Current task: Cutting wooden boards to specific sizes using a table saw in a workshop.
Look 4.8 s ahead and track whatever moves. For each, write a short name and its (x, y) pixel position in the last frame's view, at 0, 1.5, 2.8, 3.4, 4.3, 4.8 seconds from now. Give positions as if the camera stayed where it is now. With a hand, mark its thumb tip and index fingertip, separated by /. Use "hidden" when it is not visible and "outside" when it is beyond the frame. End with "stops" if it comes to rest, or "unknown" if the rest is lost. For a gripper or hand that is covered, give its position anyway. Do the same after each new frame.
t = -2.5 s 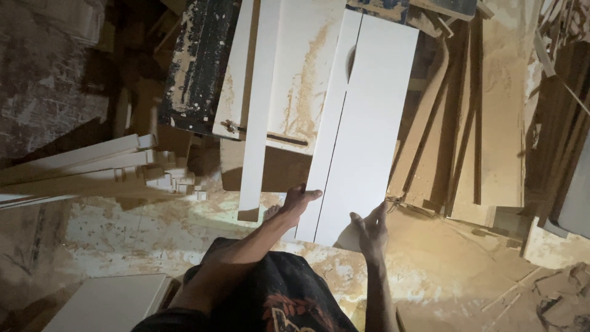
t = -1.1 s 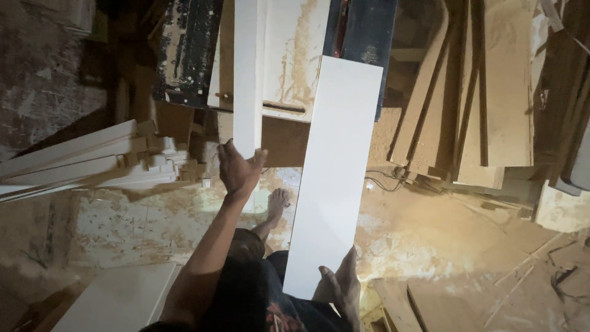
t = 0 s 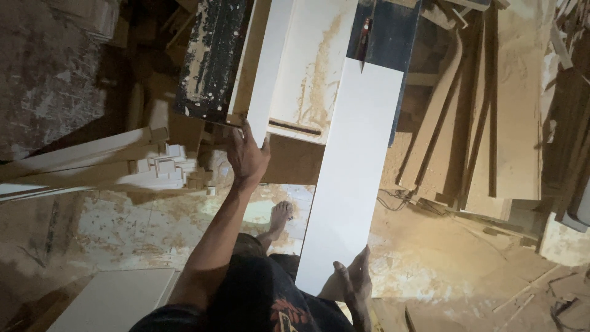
white laminated board: (350, 180) (358, 140) (369, 95) (373, 85) (408, 130) outside
narrow white wood strip: (270, 65) (277, 56) (280, 51) (279, 49) (273, 66) (273, 66)
left hand: (267, 137)/(243, 119) (281, 85)/(262, 76) (279, 87)/(261, 73) (280, 87)/(262, 74) (297, 160)/(290, 156) outside/(449, 314)
right hand: (338, 263)/(368, 247) (346, 223)/(374, 210) (352, 166)/(384, 160) (362, 156)/(378, 163) (399, 222)/(391, 225) unknown

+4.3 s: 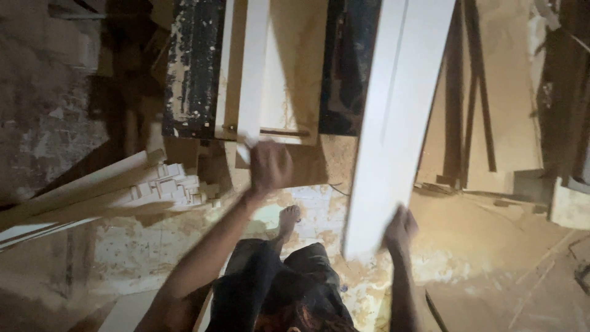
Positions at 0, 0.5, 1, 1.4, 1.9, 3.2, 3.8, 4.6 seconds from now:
white laminated board: (398, 115) outside (354, 222) (346, 199) (349, 178) (350, 145) (351, 127) (358, 98)
left hand: (289, 163)/(282, 160) (459, 321)/(461, 297) (346, 216)/(334, 211) (318, 192)/(321, 195) (319, 170)/(322, 172) (328, 206)/(326, 207) (329, 200)/(326, 198) (337, 162)/(320, 164)

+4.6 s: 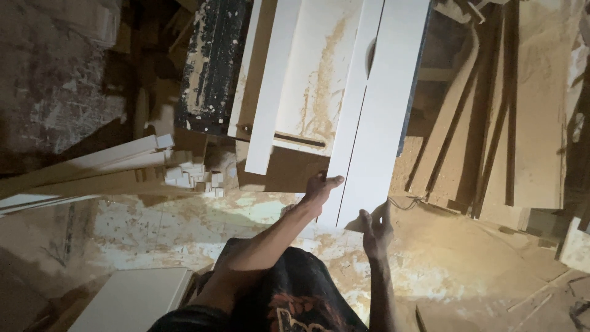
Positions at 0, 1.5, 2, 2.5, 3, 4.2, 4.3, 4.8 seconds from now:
white laminated board: (380, 111) (343, 203) (348, 186) (353, 169) (355, 148) (362, 109) (362, 107) (366, 90)
narrow white wood strip: (351, 109) (267, 97) (275, 73) (277, 57) (277, 50) (281, 40) stops
left hand: (349, 175)/(331, 172) (263, 164)/(240, 148) (274, 131)/(250, 124) (279, 109)/(251, 102) (281, 106)/(255, 96) (283, 106)/(254, 99) (282, 107)/(256, 101) (278, 108)/(258, 101)
right hand: (363, 209)/(389, 196) (327, 313)/(348, 283) (333, 288)/(354, 261) (340, 267)/(360, 243) (343, 250)/(363, 227) (349, 207)/(367, 189) (350, 204)/(367, 186) (349, 186)/(370, 171)

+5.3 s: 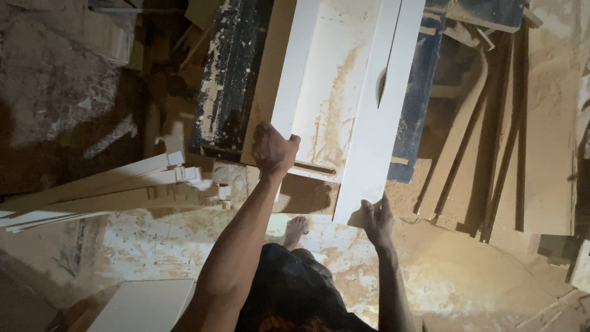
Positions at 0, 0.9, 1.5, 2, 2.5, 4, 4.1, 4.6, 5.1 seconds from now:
white laminated board: (380, 103) (383, 95) (408, 114) (442, 290) (435, 286) (361, 208) (362, 209) (362, 197) (364, 181)
narrow white wood strip: (294, 69) (292, 76) (294, 82) (287, 104) stops
left hand: (292, 138)/(273, 130) (292, 135)/(273, 128) (295, 131)/(269, 117) (404, 322)/(434, 319) (408, 311)/(406, 298) (349, 194)/(338, 205) (350, 194)/(338, 205) (350, 183)/(340, 194) (349, 222)/(345, 223)
right hand: (363, 198)/(379, 187) (373, 170)/(372, 178) (403, 204)/(391, 211) unknown

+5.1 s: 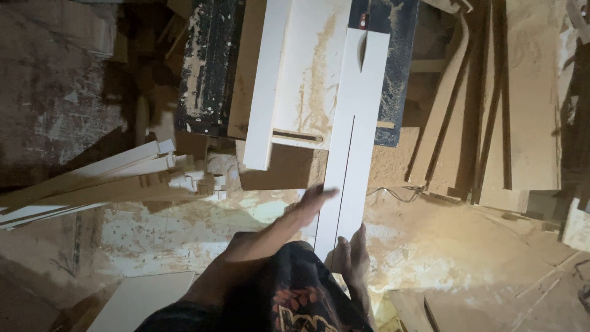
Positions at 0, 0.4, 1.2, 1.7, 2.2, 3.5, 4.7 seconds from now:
white laminated board: (350, 148) (353, 132) (368, 101) (370, 169) (332, 191) (338, 154) (345, 109)
narrow white wood strip: hidden hidden (345, 102) (356, 100) (269, 94) (270, 40) (266, 52)
left hand: (338, 190)/(335, 193) (334, 219)/(332, 220) (343, 183)/(328, 181) (336, 183)/(334, 176) (278, 179)/(253, 162) (283, 85)/(247, 68) (275, 88)/(250, 74)
right hand: (344, 238)/(361, 221) (346, 222)/(366, 206) (348, 187)/(371, 173) (347, 269)/(373, 250) (319, 286)/(336, 261) (325, 242)/(344, 221) (328, 197)/(347, 182)

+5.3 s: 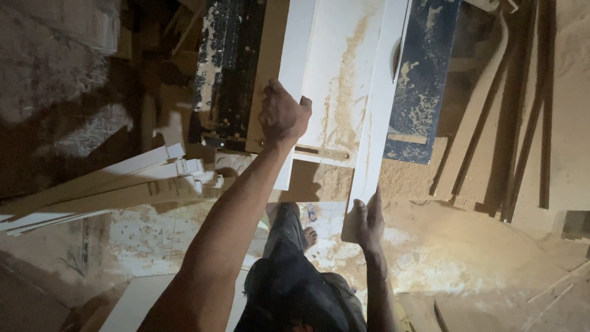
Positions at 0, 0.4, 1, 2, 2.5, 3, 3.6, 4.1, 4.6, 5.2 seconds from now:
white laminated board: (378, 115) (378, 108) (380, 98) (382, 87) (385, 66) (384, 71) (397, 60) (483, 182) (470, 326) (359, 222)
left hand: (301, 101)/(276, 84) (301, 99)/(275, 83) (300, 98)/(273, 80) (301, 96)/(273, 78) (303, 91)/(280, 78) (304, 90)/(281, 78) (306, 90)/(277, 71) (346, 196)/(342, 183) outside (363, 192)/(360, 194)
right hand: (361, 201)/(379, 184) (359, 193)/(363, 193) (365, 177)/(365, 184) (367, 166)/(365, 173) (366, 165)/(363, 174) (368, 154)/(365, 163) (385, 155)/(367, 157) (396, 311)/(392, 309) unknown

